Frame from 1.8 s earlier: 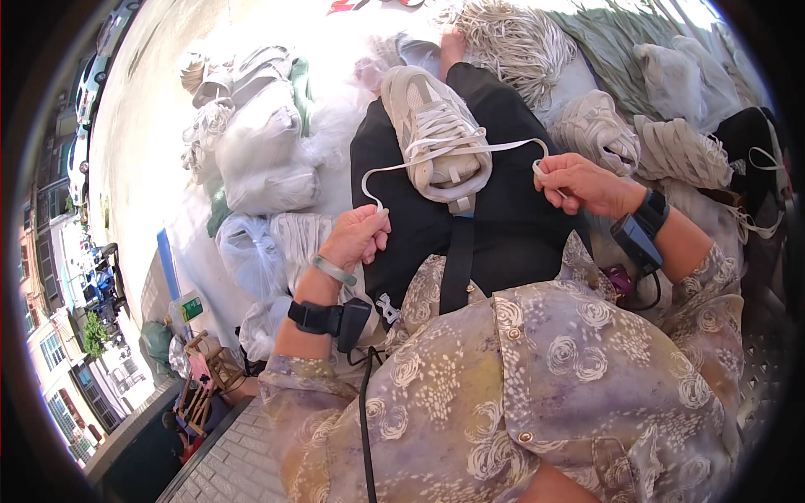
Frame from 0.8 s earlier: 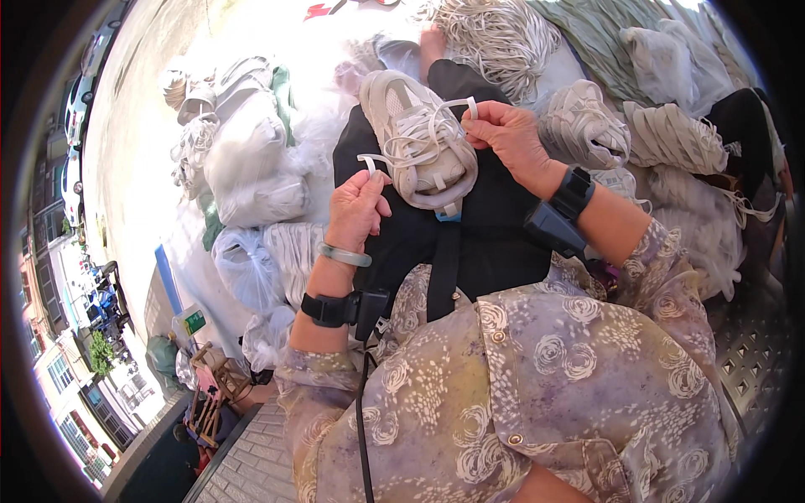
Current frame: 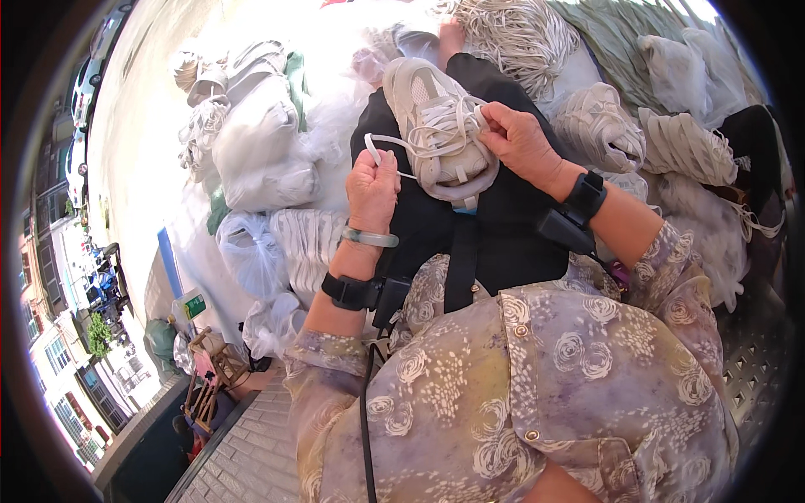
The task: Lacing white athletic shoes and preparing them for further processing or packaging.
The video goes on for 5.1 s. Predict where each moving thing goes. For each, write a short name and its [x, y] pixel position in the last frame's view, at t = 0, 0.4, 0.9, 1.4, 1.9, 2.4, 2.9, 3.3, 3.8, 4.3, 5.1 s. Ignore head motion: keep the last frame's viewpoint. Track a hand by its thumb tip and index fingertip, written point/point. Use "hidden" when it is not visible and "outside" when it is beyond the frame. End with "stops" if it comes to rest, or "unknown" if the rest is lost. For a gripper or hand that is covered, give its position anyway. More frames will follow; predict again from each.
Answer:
white athletic shoe upper: [440, 130] [435, 127] [432, 122] [432, 124] [434, 130] [434, 130] [419, 121] [414, 123] [430, 130] [433, 129] [442, 121]
white shoelace: [443, 131] [446, 127] [452, 121] [449, 122] [445, 131] [441, 131] [430, 124] [423, 126] [434, 135] [438, 134] [457, 118]
left hand: [393, 154]/[393, 163] [409, 147]/[403, 149] [415, 140]/[409, 141] [426, 142]/[416, 142] [402, 138]/[405, 145] [386, 153]/[381, 155] [455, 150]/[457, 145] [448, 146]/[448, 150] [397, 208]/[392, 216] [374, 193]/[379, 192] [360, 207]/[364, 212]
right hand: [479, 130]/[485, 124] [469, 157]/[474, 166] [448, 166]/[441, 173] [444, 161]/[437, 163] [497, 179]/[498, 188] [516, 145]/[526, 142] [470, 156]/[480, 157] [465, 152]/[472, 160] [477, 155]/[485, 147] [507, 114]/[500, 106] [501, 123]/[506, 126]

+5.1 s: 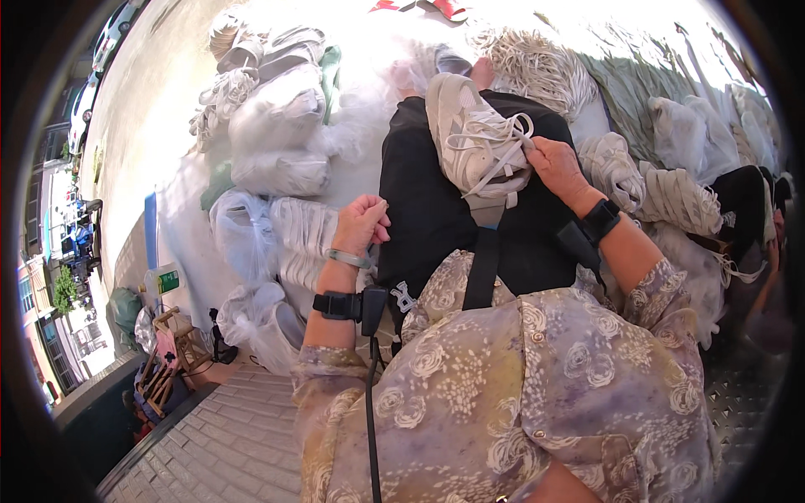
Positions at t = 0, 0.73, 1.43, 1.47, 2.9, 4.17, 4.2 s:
white athletic shoe upper: [478, 138] [531, 118] [580, 115] [581, 114] hidden hidden hidden
white shoelace: [492, 138] [560, 125] [632, 125] [632, 127] hidden hidden hidden
white athletic shoe upper: hidden [462, 132] [434, 74] [427, 65] [469, 138] stops
left hand: [383, 202]/[386, 208] [461, 173]/[440, 163] [374, 81]/[382, 90] [375, 78]/[383, 88] [435, 162]/[428, 152] [446, 189]/[440, 158] [445, 192]/[437, 159]
right hand: [530, 151]/[532, 154] [579, 146]/[566, 150] [615, 149]/[600, 142] [615, 149]/[599, 141] [519, 122]/[517, 125] [542, 107]/[540, 112] [547, 107]/[545, 110]

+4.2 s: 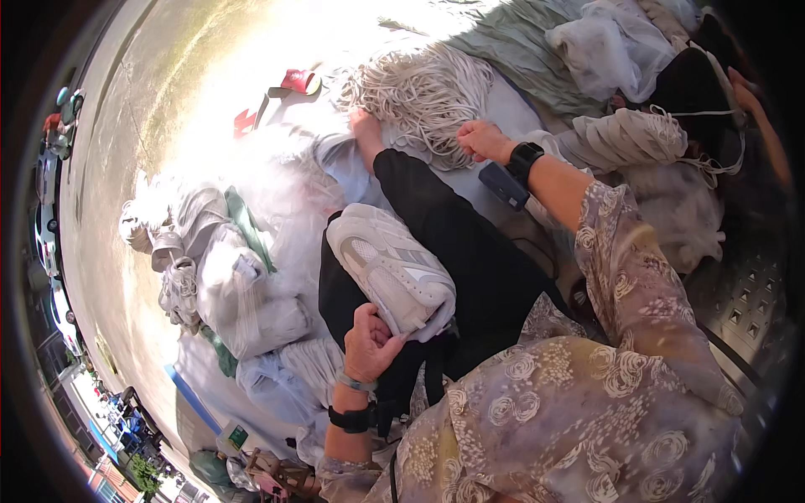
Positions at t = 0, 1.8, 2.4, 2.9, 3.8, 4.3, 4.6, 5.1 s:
white athletic shoe upper: [391, 270] [399, 333] [386, 316] [394, 300] [398, 272] [397, 284] stops
white shoelace: hidden [513, 161] [471, 228] [431, 288] [440, 293] [450, 278] [449, 280] [408, 273]
left hand: [401, 333]/[378, 306] [413, 346]/[401, 344] [427, 314]/[419, 302] [410, 323]/[416, 321] [435, 308]/[430, 306] [434, 298]/[428, 296] [444, 294]/[441, 291] [406, 280]/[396, 280]
right hand: [452, 147]/[452, 150] [603, 34]/[601, 33] [424, 339]/[407, 320] [479, 254]/[482, 249] [447, 284]/[442, 265] [448, 263]/[446, 261] [448, 261]/[439, 244] [420, 268]/[418, 263]

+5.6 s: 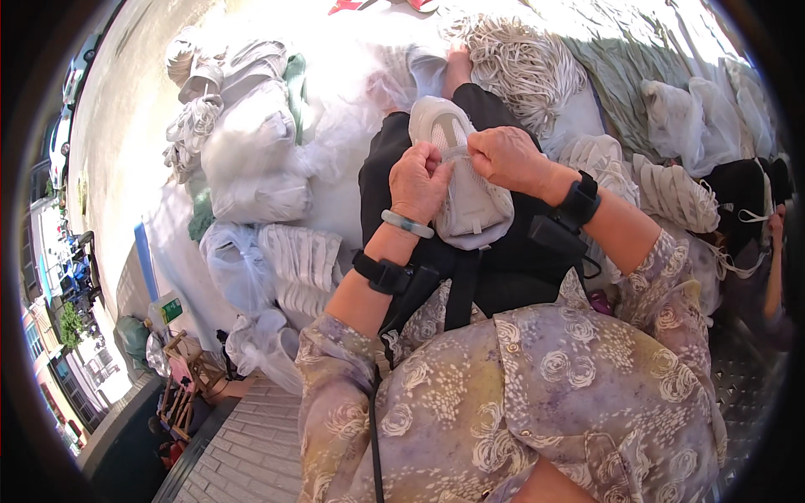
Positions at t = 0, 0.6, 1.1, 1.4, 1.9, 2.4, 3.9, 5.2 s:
white athletic shoe upper: [462, 172] [465, 175] [462, 175] [463, 174] [463, 173] [461, 174] [459, 173] [515, 110]
white shoelace: [458, 153] [455, 154] [459, 152] [461, 153] [454, 156] [453, 155] [465, 156] [531, 119]
left hand: [449, 165]/[439, 160] [453, 172]/[440, 160] [449, 165]/[437, 156] [453, 165]/[440, 158] [452, 167]/[442, 160] [449, 169]/[449, 157] [418, 179]/[422, 173] [41, 273]/[36, 263]
right hand: [480, 156]/[482, 156] [479, 157]/[480, 155] [476, 151]/[479, 149] [479, 155]/[483, 154] [468, 153]/[472, 152] [462, 157]/[465, 157] [538, 150]/[537, 142] [548, 25]/[550, 21]

